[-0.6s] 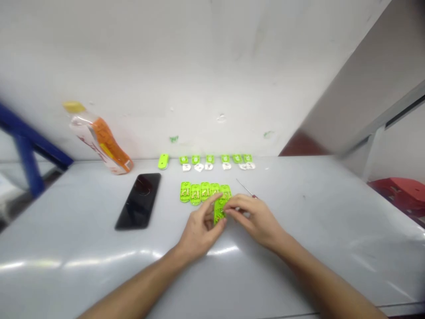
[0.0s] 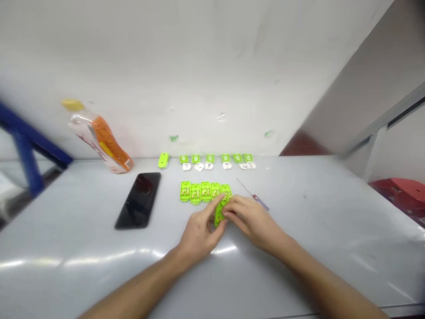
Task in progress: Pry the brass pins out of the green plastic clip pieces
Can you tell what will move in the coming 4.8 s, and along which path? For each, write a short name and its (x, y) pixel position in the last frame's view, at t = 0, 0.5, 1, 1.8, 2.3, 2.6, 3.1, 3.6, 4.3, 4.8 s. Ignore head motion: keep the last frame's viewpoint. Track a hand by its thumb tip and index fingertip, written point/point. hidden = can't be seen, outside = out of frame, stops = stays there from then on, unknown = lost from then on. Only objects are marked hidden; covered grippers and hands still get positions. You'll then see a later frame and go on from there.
green plastic clip piece: (221, 211) (220, 211) (216, 210) (218, 213) (219, 214) (217, 209) (217, 206) (210, 198) (211, 199) (212, 200)
small screwdriver with purple handle: (255, 197) (255, 197) (254, 197) (249, 203) (247, 205) (247, 200) (250, 201) (244, 200) (245, 200) (248, 200)
left hand: (224, 220)/(224, 195) (228, 217)/(220, 191) (216, 207)/(214, 195) (218, 211)/(218, 195) (220, 211)/(219, 195) (223, 212)/(214, 190) (222, 210)/(213, 189) (216, 204)/(205, 183) stops
right hand: (227, 213)/(224, 218) (230, 217)/(219, 213) (262, 205)/(259, 205) (253, 203)/(247, 201) (246, 207)/(247, 195) (256, 200)/(251, 192) (252, 205)/(253, 201) (248, 203)/(247, 199) (246, 203)/(245, 194) (252, 201)/(250, 202)

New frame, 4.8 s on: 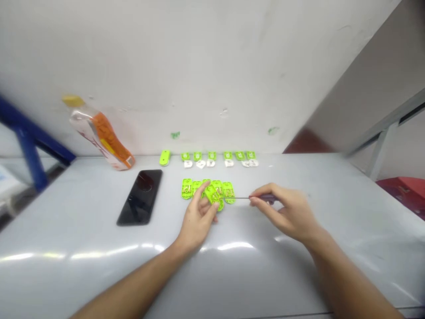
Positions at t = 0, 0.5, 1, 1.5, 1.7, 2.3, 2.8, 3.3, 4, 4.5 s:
green plastic clip piece: (214, 198) (216, 199) (211, 195) (211, 194) (212, 194) (209, 194) (211, 192) (242, 193) stops
small screwdriver with purple handle: (251, 198) (249, 202) (246, 202) (247, 202) (247, 202) (244, 200) (247, 204) (260, 187) (246, 190) (248, 187)
left hand: (220, 202)/(209, 182) (223, 205)/(210, 182) (217, 205)/(204, 182) (216, 205)/(206, 182) (216, 206)/(206, 181) (215, 203)/(204, 180) (216, 201)/(207, 180) (246, 198)/(245, 180) (193, 201)/(195, 172) (189, 202)/(189, 174)
right hand: (255, 199)/(253, 200) (253, 204)/(251, 205) (250, 208)/(246, 201) (251, 205)/(250, 204) (250, 204)/(249, 197) (250, 205)/(247, 201) (252, 205)/(244, 205) (261, 190)/(262, 193) (247, 192)/(246, 194) (250, 183)/(250, 186)

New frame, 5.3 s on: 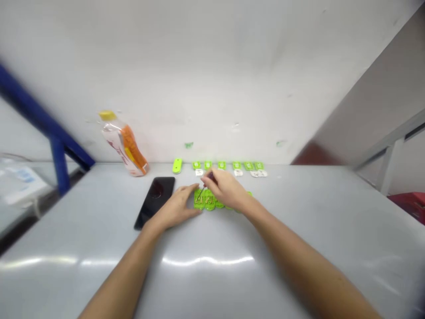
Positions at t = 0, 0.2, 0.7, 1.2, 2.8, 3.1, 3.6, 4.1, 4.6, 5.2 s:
left hand: (200, 211)/(201, 184) (200, 210)/(201, 190) (201, 210)/(203, 192) (202, 210)/(203, 193) (201, 210)/(203, 188) (201, 210)/(203, 189) (201, 210)/(203, 187) (201, 210)/(202, 187) (211, 213)/(211, 186) (212, 210)/(212, 187)
right hand: (203, 178)/(204, 183) (201, 186)/(199, 185) (200, 189)/(199, 184) (198, 187)/(204, 186) (200, 183)/(205, 184) (202, 187)/(201, 182) (205, 187)/(201, 182) (203, 185)/(206, 183) (207, 181)/(212, 181) (208, 182)/(212, 183)

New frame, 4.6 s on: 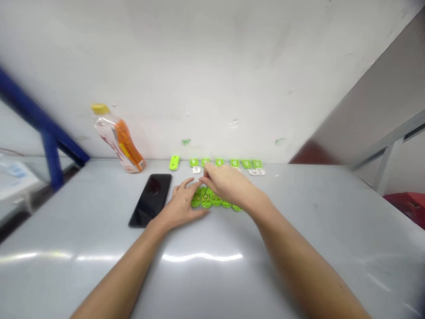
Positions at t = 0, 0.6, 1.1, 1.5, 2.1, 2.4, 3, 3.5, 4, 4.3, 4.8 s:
right hand: (203, 178)/(208, 179) (205, 179)/(209, 180) (203, 179)/(208, 180) (208, 184)/(205, 181) (204, 181)/(210, 183) (203, 182)/(207, 181) (211, 179)/(216, 183) (207, 178)/(215, 182) (207, 177)/(213, 179) (207, 180)/(213, 181) (209, 183)/(208, 181)

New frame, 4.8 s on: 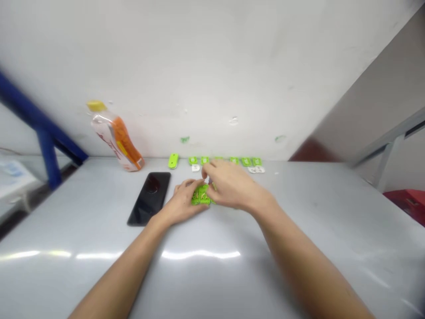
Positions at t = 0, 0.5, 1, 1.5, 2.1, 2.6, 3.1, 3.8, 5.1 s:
small screwdriver with purple handle: (209, 182) (213, 180) (217, 181) (216, 180) (215, 180) (217, 180) (219, 181) (222, 184) (222, 184)
left hand: (208, 205)/(208, 184) (207, 205)/(207, 182) (214, 206)/(214, 180) (219, 205)/(219, 188) (219, 205)/(219, 191) (218, 205)/(218, 190) (218, 205)/(217, 184) stops
right hand: (208, 181)/(207, 179) (210, 175)/(218, 179) (215, 173)/(219, 177) (219, 179)/(216, 179) (215, 180)/(213, 177) (216, 178)/(217, 178) (220, 175)/(220, 177) (219, 176)/(228, 181) (220, 177)/(225, 180)

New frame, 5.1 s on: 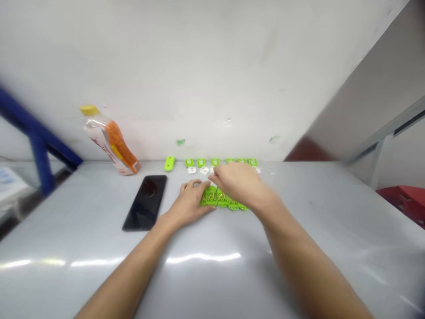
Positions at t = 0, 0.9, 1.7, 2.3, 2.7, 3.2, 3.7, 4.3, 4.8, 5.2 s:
small screwdriver with purple handle: (217, 185) hidden (224, 187) (223, 186) (222, 185) (221, 184) (229, 183) stops
left hand: (214, 207)/(214, 187) (226, 208)/(223, 193) (227, 207)/(223, 189) (227, 207)/(222, 190) (227, 207)/(223, 193) (227, 207)/(224, 191) (227, 207)/(223, 185) (227, 207)/(222, 185) stops
right hand: (215, 179)/(220, 181) (221, 182)/(223, 188) (222, 178)/(231, 186) (226, 177)/(222, 176) (224, 181)/(219, 178) (217, 194)/(223, 197) (223, 174)/(229, 189) (225, 175)/(234, 183) (225, 182)/(228, 179) (226, 181)/(227, 178)

